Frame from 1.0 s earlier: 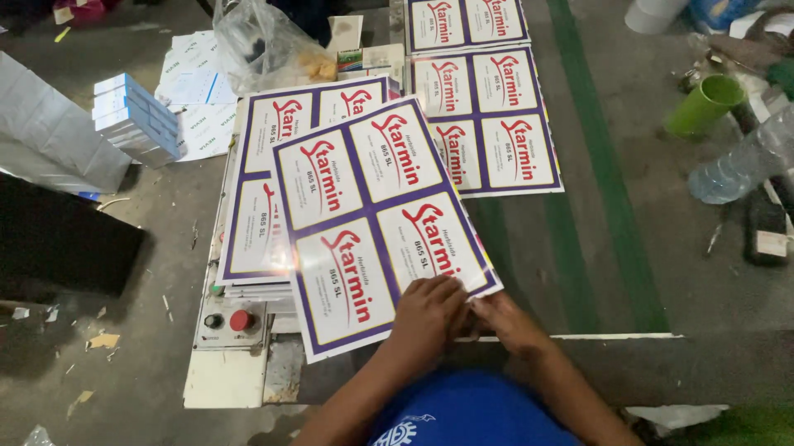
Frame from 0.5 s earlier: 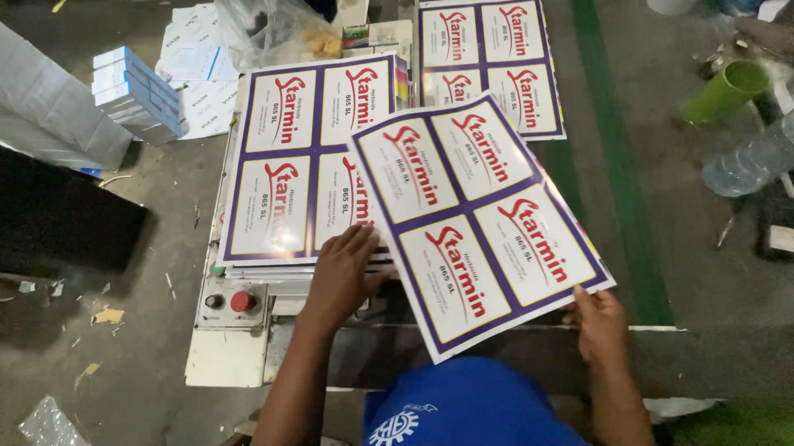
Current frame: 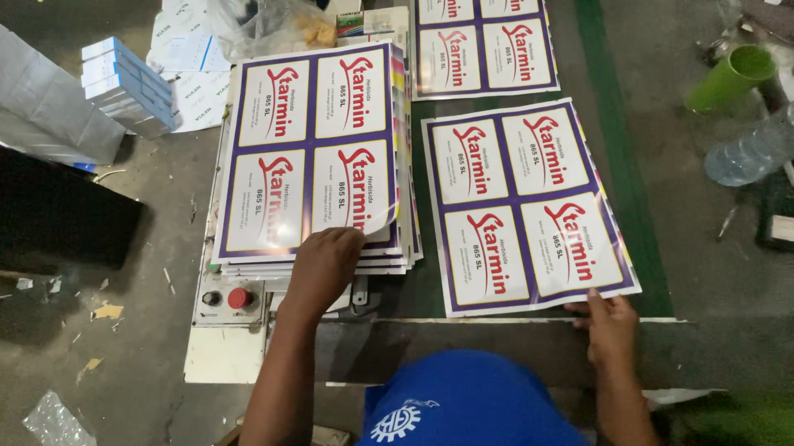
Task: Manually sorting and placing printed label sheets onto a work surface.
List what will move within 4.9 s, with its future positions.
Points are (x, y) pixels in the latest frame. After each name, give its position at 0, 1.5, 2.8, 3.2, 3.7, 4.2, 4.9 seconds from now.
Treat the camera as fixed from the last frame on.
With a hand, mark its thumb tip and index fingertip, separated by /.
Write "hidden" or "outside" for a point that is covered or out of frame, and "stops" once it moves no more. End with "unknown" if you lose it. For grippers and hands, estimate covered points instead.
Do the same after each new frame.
purple-bordered Starmin label sheet: (524, 204) (483, 59) outside outside outside outside hidden
purple-bordered Starmin label sheet: (311, 149) (301, 123) (498, 135) (488, 90) (490, 17) stops
purple-bordered Starmin label sheet: hidden hidden (300, 148) (301, 142) (305, 141) (345, 114) (509, 152)
left hand: (360, 247)/(361, 242) (348, 238)/(347, 231) (371, 260)/(359, 233) (355, 246)/(349, 246) (324, 237)/(313, 240) (421, 231)/(420, 215) (358, 264)/(351, 237)
right hand: (593, 291)/(590, 288) (534, 137)/(528, 137) (580, 229)/(575, 227) (546, 184)/(542, 181) (535, 177)/(536, 170) (461, 236)/(446, 225) (579, 237)/(577, 234)

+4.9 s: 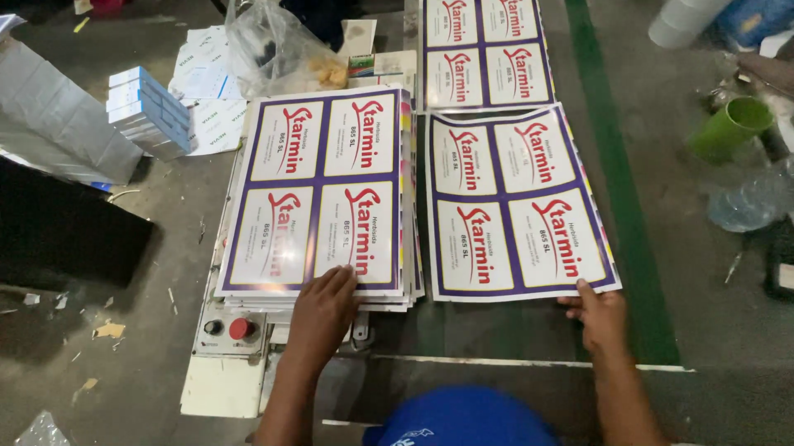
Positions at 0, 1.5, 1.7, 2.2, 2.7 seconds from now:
purple-bordered Starmin label sheet: (511, 201) (485, 83) stops
purple-bordered Starmin label sheet: (319, 185) (420, 206) (482, 199) (504, 208) (497, 163)
purple-bordered Starmin label sheet: hidden (316, 219) (353, 207) (334, 205) (332, 214)
left hand: (360, 302)/(355, 276) (463, 309)/(458, 288) (418, 291)/(405, 269) (379, 311)/(364, 279) (366, 303)/(364, 293)
right hand: (580, 282)/(578, 278) (504, 285)/(497, 279) (556, 288)/(552, 285) (563, 291)/(560, 285) (540, 272)/(536, 267)

